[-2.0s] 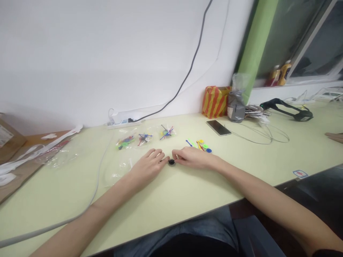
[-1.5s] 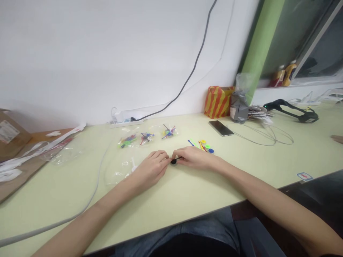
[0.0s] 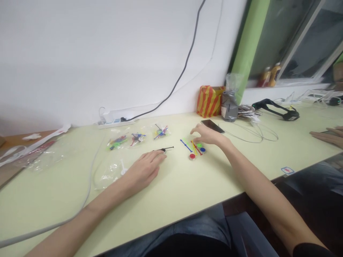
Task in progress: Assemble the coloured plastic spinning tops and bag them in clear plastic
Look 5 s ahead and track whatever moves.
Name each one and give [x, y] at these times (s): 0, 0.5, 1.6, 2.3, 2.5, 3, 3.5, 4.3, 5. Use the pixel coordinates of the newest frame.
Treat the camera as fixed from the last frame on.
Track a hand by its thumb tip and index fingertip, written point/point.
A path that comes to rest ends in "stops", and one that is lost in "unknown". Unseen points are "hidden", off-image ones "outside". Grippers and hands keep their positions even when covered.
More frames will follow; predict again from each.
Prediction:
yellow plastic disc: [195, 138] [194, 136] [167, 168] [166, 162] [167, 160] [167, 160] [166, 160] stops
left hand: [156, 166]/[168, 159] [157, 167]/[166, 160] [158, 171]/[171, 167] [157, 170]/[171, 166] stops
right hand: [193, 139]/[191, 135] [196, 138]/[194, 137] [187, 138]/[186, 139] [189, 141]/[187, 143] [187, 142]/[187, 143] [186, 138]/[185, 139] [187, 137]/[186, 138] [188, 135]/[186, 135] [185, 140]/[183, 142]

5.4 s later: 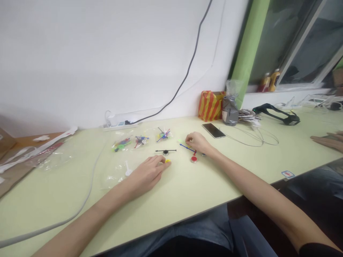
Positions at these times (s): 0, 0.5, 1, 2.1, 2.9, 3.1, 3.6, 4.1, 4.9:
neon green plastic rod: [184, 143] [182, 140] [166, 155] [168, 159] [168, 157] [178, 137] [188, 145] stops
left hand: [160, 171]/[172, 167] [159, 171]/[172, 166] [161, 161]/[163, 156] [159, 164]/[168, 162] [158, 162]/[166, 160] [159, 158]/[165, 147] [161, 169]/[172, 166] [160, 169]/[171, 166] [159, 161]/[166, 150]
right hand: [189, 142]/[187, 144] [185, 137]/[184, 138] [167, 156]/[167, 158] [170, 157]/[175, 157] [169, 155]/[177, 160] [183, 136]/[187, 141] [196, 138]/[192, 138] unknown

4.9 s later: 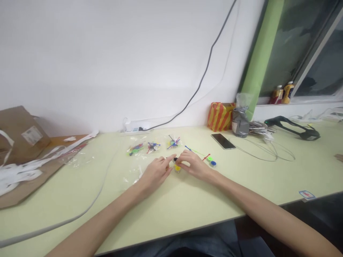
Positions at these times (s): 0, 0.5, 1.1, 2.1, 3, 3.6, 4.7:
yellow plastic disc: [177, 168] [177, 168] [177, 168] [179, 170] [177, 160] [175, 166] [176, 165]
left hand: [171, 167]/[177, 157] [169, 167]/[176, 166] [170, 168]/[178, 167] [171, 171]/[177, 173] [167, 161]/[174, 160] [167, 165]/[173, 164] [171, 173]/[181, 171]
right hand: [178, 164]/[177, 167] [179, 165]/[179, 167] [183, 164]/[184, 167] [186, 168]/[187, 171] [183, 158]/[184, 161] [200, 149]/[198, 148] [191, 150]/[192, 153]

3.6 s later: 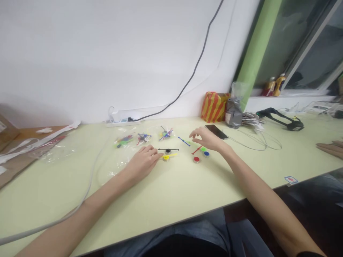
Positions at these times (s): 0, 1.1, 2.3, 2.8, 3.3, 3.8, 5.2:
yellow plastic rod: [168, 156] [173, 151] stops
green plastic disc: [204, 150] [204, 150] [204, 150] [204, 150] [204, 150] [204, 150] [171, 163]
neon green plastic rod: [191, 144] hidden [168, 154] [170, 154] [171, 158] [170, 161] [171, 160]
left hand: [158, 158]/[164, 156] [161, 165]/[173, 163] [163, 159]/[164, 157] [159, 158]/[167, 156] [158, 162]/[166, 161] [160, 164]/[167, 165] [161, 167]/[162, 167]
right hand: [193, 140]/[190, 140] [183, 141]/[184, 144] [172, 153]/[171, 155] [174, 150]/[173, 152] [176, 157]/[175, 157] [176, 159]/[176, 161] [177, 158]/[174, 163]

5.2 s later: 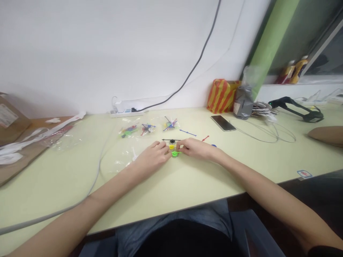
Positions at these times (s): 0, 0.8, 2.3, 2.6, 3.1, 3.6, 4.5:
green plastic disc: [175, 153] [168, 151] [177, 148] stops
blue plastic disc: [214, 146] hidden hidden [179, 159] [175, 157] stops
blue plastic rod: [188, 132] [188, 132] [188, 132] [188, 132] [187, 133] [180, 136] [173, 151]
left hand: [165, 157]/[166, 158] [157, 147]/[163, 149] [166, 158]/[175, 156] [166, 157]/[173, 158] [169, 158]/[175, 160] [170, 159]/[172, 163] [170, 153]/[172, 154]
right hand: [182, 149]/[179, 154] [183, 143]/[178, 143] [204, 138]/[203, 137] [183, 160]/[178, 158] [190, 134]/[188, 135] [189, 136]/[188, 136] [176, 152]/[176, 154]

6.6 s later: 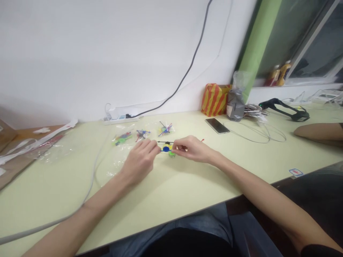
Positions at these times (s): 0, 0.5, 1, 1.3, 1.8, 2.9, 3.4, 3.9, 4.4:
blue plastic disc: [166, 149] [162, 156] stops
red plastic disc: [197, 154] [197, 154] [190, 164] [169, 168] [167, 165] [170, 161] stops
red plastic rod: [197, 146] [197, 146] [197, 146] [197, 146] [198, 144] [189, 147] [169, 154] [166, 152] [165, 155]
left hand: [155, 151]/[159, 156] [153, 156]/[156, 161] [157, 153]/[159, 154] [162, 157]/[169, 157] [164, 163]/[170, 167] [160, 163]/[173, 158] [166, 157]/[168, 150] [161, 154]/[164, 155] [156, 157]/[164, 158]
right hand: [174, 152]/[177, 154] [192, 138]/[189, 138] [193, 171]/[194, 165] [169, 172]/[175, 168] [202, 143]/[200, 143] [197, 147]/[197, 148] [171, 152]/[170, 155] [172, 149]/[171, 149] [172, 155]/[174, 156]

